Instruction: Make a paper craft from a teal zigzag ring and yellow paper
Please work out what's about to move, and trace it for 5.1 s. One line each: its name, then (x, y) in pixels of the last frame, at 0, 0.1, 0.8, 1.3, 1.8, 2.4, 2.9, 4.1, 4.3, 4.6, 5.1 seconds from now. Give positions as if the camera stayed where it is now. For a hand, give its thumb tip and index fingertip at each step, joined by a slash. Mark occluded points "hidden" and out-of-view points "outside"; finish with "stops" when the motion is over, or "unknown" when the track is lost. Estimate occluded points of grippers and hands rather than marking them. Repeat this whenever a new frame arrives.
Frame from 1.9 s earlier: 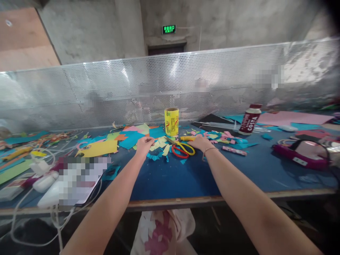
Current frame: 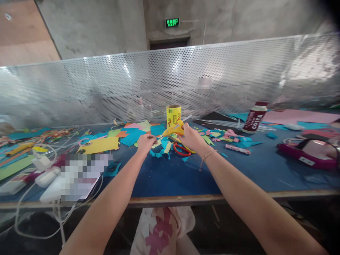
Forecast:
yellow hot glue gun: (174, 130) (174, 130) (203, 137) stops
small teal paper strip: (157, 137) (157, 137) (156, 136) (156, 136) (156, 136) (156, 136) (155, 135) (164, 136) stops
tiny teal paper scrap: hidden hidden (168, 157) (168, 157) (166, 156) (165, 151) (160, 145) (168, 136) stops
right hand: (179, 135)/(181, 130) (179, 135)/(182, 130) (180, 142)/(183, 145) (167, 156)/(167, 153) (166, 156)/(165, 155) (169, 156)/(166, 155) (162, 147)/(162, 150) (168, 135)/(170, 134) stops

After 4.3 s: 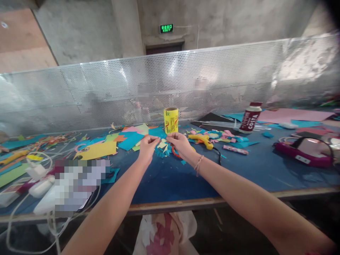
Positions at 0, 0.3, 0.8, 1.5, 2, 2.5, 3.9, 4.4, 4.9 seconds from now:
small teal paper strip: (162, 139) (162, 139) (162, 139) (157, 138) (162, 138) (164, 138) (159, 138) (155, 141) (157, 140)
right hand: (166, 138)/(168, 137) (166, 138)/(169, 137) (167, 138)/(169, 138) (172, 130)/(174, 134) (166, 140)/(165, 135) (168, 140)/(166, 135) (174, 136)/(172, 130) (107, 175)/(100, 177) (167, 135)/(163, 130)

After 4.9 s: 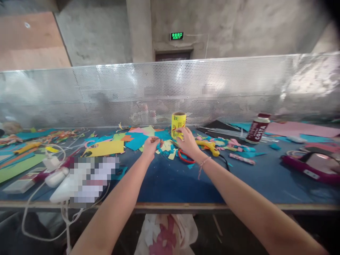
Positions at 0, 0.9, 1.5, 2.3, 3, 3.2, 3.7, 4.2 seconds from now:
small teal paper strip: (165, 143) (168, 142) (169, 142) (170, 142) (162, 145) (161, 147) (156, 143) (158, 143)
right hand: (176, 138)/(172, 134) (173, 140)/(173, 141) (173, 138)/(173, 139) (172, 143)/(172, 138) (187, 145)/(184, 145) (188, 150)/(187, 149) (178, 155)/(177, 153) (177, 151)/(177, 152)

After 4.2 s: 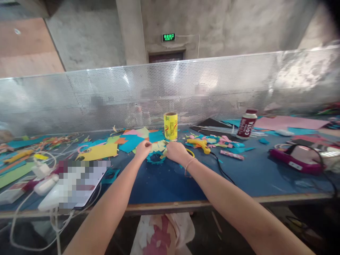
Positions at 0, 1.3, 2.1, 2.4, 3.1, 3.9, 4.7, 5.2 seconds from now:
small teal paper strip: (151, 144) (159, 143) stops
left hand: (152, 146)/(152, 146) (160, 144)/(159, 145) (159, 142)/(157, 145) (157, 141)/(156, 142) (159, 142)/(158, 142) (159, 142)/(155, 144) (162, 144)/(159, 146) (158, 140)/(158, 145)
right hand: (169, 151)/(169, 152) (164, 144)/(163, 141) (166, 142)/(161, 137) (166, 143)/(158, 143) (165, 146)/(157, 146) (162, 143)/(160, 140) (162, 145)/(162, 146) (162, 146)/(161, 144)

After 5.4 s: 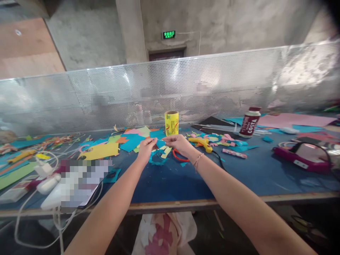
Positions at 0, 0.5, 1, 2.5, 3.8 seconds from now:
right hand: (165, 144)/(163, 140) (162, 141)/(162, 141) (164, 138)/(167, 141) (162, 141)/(165, 147) (165, 144)/(163, 140)

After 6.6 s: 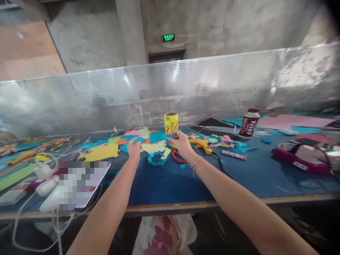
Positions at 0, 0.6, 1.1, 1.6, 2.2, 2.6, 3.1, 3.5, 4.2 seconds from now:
small teal paper strip: (164, 137) (166, 139) (166, 137) (166, 137) (164, 142) (163, 143) (160, 144) stops
right hand: (167, 138)/(169, 135) (167, 139)/(166, 137) (169, 137)/(170, 135) (166, 139)/(168, 137) (162, 146)/(163, 140) (160, 147)/(161, 142) (160, 145)/(160, 143) (161, 144)/(162, 144) (161, 147)/(161, 145)

